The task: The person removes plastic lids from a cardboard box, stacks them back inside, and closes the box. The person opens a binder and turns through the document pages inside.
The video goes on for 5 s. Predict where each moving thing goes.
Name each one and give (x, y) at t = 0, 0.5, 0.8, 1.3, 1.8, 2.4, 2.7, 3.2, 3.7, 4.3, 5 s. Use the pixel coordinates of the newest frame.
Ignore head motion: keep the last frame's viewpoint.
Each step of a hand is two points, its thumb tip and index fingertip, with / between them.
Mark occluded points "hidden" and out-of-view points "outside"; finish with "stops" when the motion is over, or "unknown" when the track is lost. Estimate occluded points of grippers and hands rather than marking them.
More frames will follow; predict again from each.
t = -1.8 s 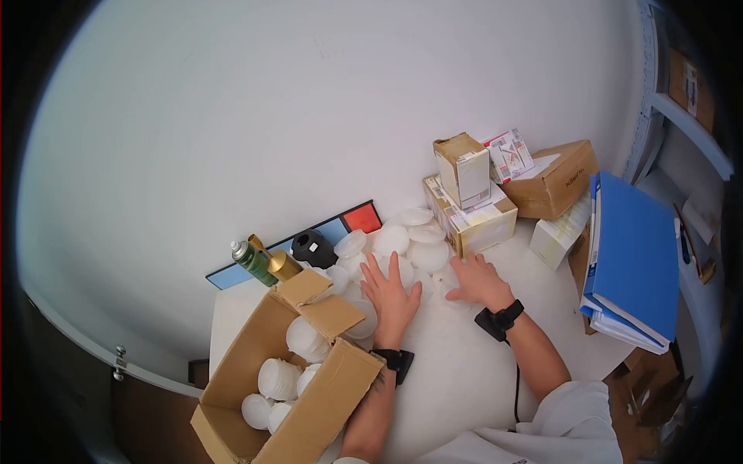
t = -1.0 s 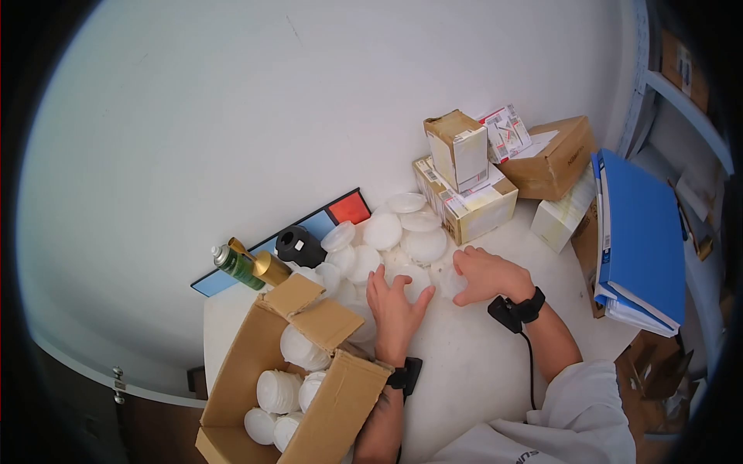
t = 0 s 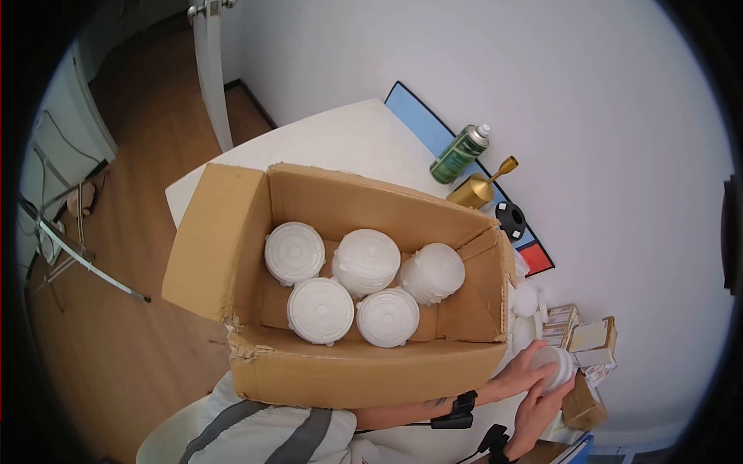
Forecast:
bunch of white plastic lids: (553, 367) (555, 362) (566, 362) (561, 372) (599, 394) (291, 245) stops
white plastic lid: hidden hidden hidden hidden hidden hidden hidden (538, 302) (521, 318) (542, 350) (540, 331)
left hand: (551, 358)/(547, 345) (556, 348)/(553, 340) (556, 338)/(564, 335) (566, 347)/(569, 346) (559, 364)/(558, 376) (491, 310)/(483, 313) (505, 338)/(495, 332) (511, 360)/(523, 333) (508, 354)/(518, 332) (540, 346)/(541, 327) (535, 332)/(530, 310)
right hand: (547, 382)/(564, 368) (553, 364)/(577, 360) (567, 365)/(595, 353) (551, 377)/(586, 367) (571, 380)/(623, 369) (271, 287)/(288, 219) (290, 285)/(299, 231) (553, 309)/(570, 291) (509, 332)/(527, 307) (547, 349)/(538, 347) (521, 372)/(538, 358)

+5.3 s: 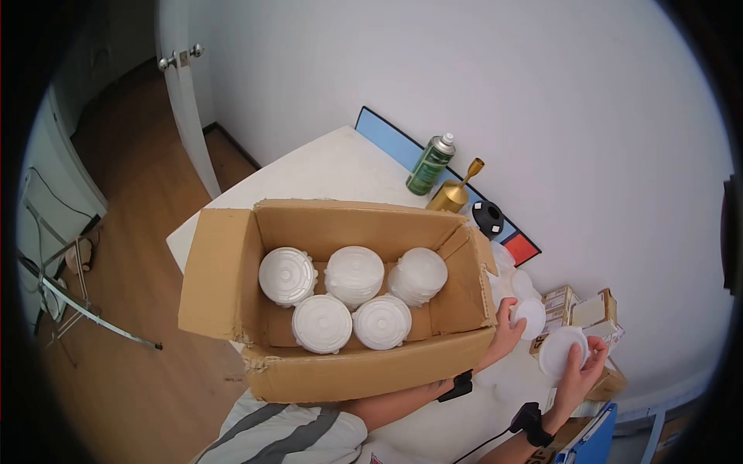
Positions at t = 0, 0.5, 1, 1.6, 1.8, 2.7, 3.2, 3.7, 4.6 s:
white plastic lid: (563, 353) (381, 322) stops
white plastic lid: (528, 318) (538, 324) (549, 332) (546, 294) (392, 292) (320, 322) stops
bunch of white plastic lids: hidden hidden hidden hidden hidden hidden hidden (520, 285) (319, 262)
left hand: (522, 316)/(512, 299) (500, 317)/(489, 300) (535, 325)/(528, 307) (540, 334)/(536, 333) (523, 328)/(520, 325) (453, 312)/(450, 299) (506, 339)/(511, 320) (503, 347)/(504, 326) (451, 289)/(435, 269)
right hand: (571, 343)/(582, 336) (412, 317)/(411, 295) (524, 273)/(536, 248) (563, 303)/(560, 293) (413, 285)/(420, 265) (348, 334)/(339, 308) (447, 314)/(449, 280) (513, 301)/(532, 280) (303, 310)/(303, 246)

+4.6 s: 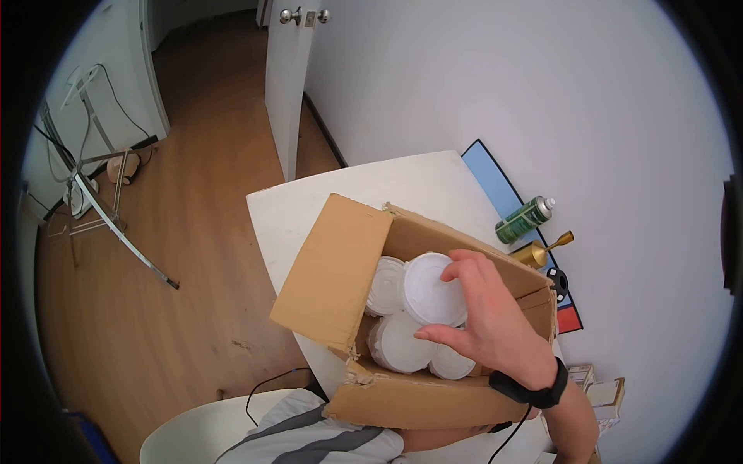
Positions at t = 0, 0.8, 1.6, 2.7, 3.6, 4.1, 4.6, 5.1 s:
bunch of white plastic lids: (437, 289) (389, 283) stops
bunch of white plastic lids: hidden hidden (545, 342) (448, 292) stops
bunch of white plastic lids: hidden hidden hidden hidden (542, 446) (526, 446) (563, 441) (551, 427)
white plastic lid: hidden hidden hidden hidden hidden (521, 418) (546, 411) hidden
left hand: (512, 341)/(505, 318) (554, 386)/(565, 350) (497, 440)/(508, 425) (520, 440)/(526, 437) (508, 433)/(519, 410) (537, 412)/(537, 401) (555, 398)/(558, 392) (571, 405)/(566, 408)
right hand: (431, 337)/(454, 278) (572, 361)/(590, 321) (566, 341)/(576, 311) (454, 322)/(476, 289) (552, 433)/(571, 419) (524, 453)/(534, 446) (564, 446)/(562, 442) (560, 430)/(553, 423)

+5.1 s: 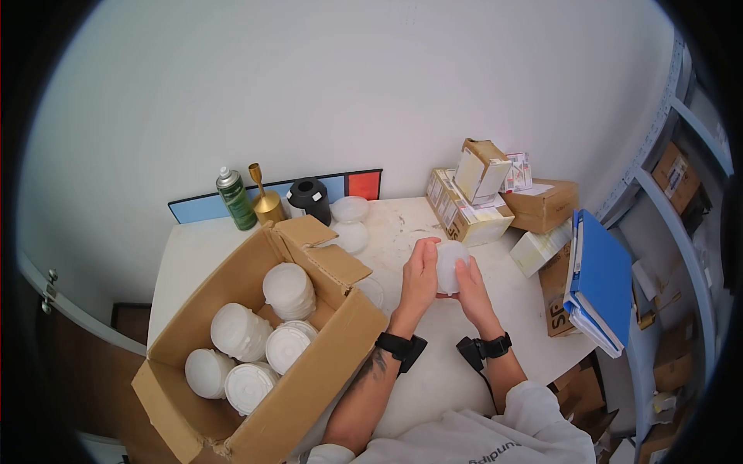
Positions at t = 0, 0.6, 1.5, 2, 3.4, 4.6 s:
bunch of white plastic lids: (450, 267) (447, 257) (266, 290) (267, 274) stops
bunch of white plastic lids: hidden hidden hidden hidden (451, 287) (429, 258)
left hand: (427, 242)/(436, 241) (425, 244)/(423, 243) (442, 276)/(441, 258) (435, 282)/(432, 263) (403, 263)/(400, 254) (402, 237)/(416, 250)
right hand: (461, 258)/(452, 258) (453, 254)/(454, 248) (281, 311)/(261, 299) (282, 297)/(262, 273) (450, 283)/(459, 271) (417, 285)/(427, 260)

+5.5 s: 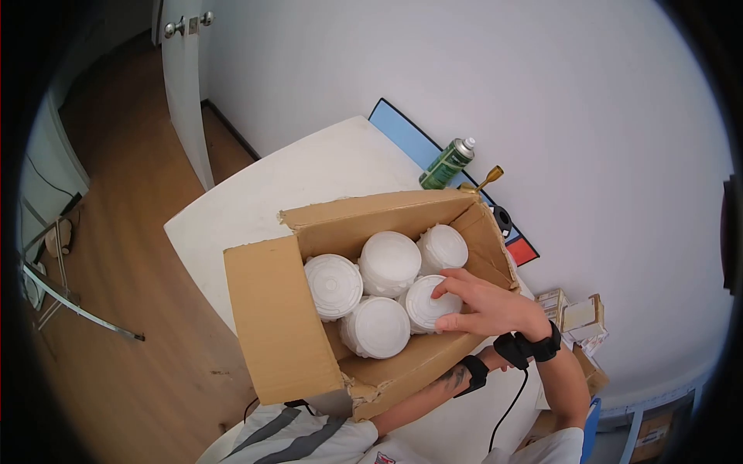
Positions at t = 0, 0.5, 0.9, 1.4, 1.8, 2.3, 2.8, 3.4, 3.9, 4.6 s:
bunch of white plastic lids: (433, 302) (424, 312) (421, 330) stops
bunch of white plastic lids: (522, 336) (522, 336) (522, 336) (518, 336) (516, 332) (535, 339) (516, 342) (532, 342) (573, 312) (456, 275)
left hand: (531, 321)/(521, 331) (513, 351)/(504, 346) (518, 389)/(511, 381) (491, 357)/(497, 333) (489, 359)/(497, 344) (524, 328)/(524, 322) (528, 329)/(520, 317) (524, 325)/(525, 324) (527, 324)/(528, 327) (502, 318)/(509, 311)
right hand: (444, 320)/(450, 290) (450, 319)/(451, 319) (487, 334)/(500, 335) (509, 351)/(522, 338) (508, 345)/(525, 336) (546, 344)/(540, 343) (524, 345)/(521, 342) (524, 351)/(555, 325) (543, 330)/(588, 312) (459, 307)/(470, 270)

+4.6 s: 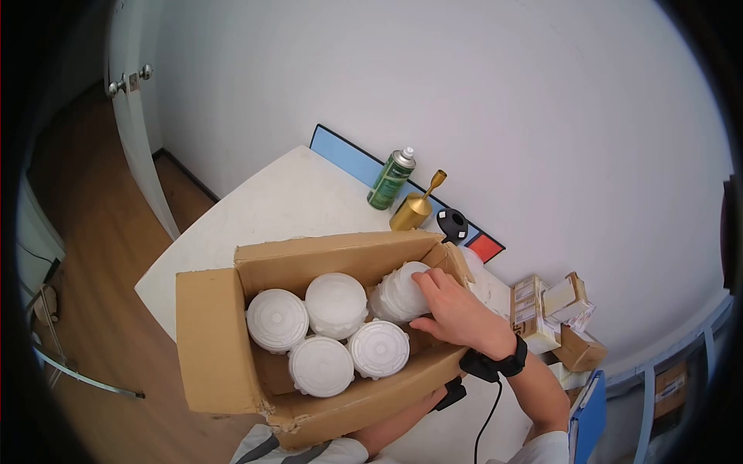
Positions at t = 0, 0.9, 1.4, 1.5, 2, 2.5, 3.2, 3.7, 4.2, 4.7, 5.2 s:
bunch of white plastic lids: (469, 261) (469, 261) (469, 261) (469, 261) (464, 257) (487, 302) (517, 371) (488, 370) (501, 362) (525, 356) (394, 316)
left hand: (471, 319)/(478, 310) (438, 314)/(442, 300) (479, 317)/(482, 304) (483, 323)/(486, 310) (471, 333)/(466, 311) (494, 323)/(489, 309) (491, 375)/(491, 354) (471, 367)/(473, 345) (502, 350)/(498, 347) (523, 349)/(523, 342) (415, 322)/(396, 259)
right hand: (416, 320)/(419, 281) (409, 300)/(414, 268) (462, 313)/(470, 294) (461, 326)/(473, 306) (462, 266)/(474, 245) (477, 342)/(483, 317) (528, 364)/(527, 357) (490, 389)/(502, 370) (506, 374)/(511, 363) (543, 349)/(543, 332) (489, 395)/(490, 364)

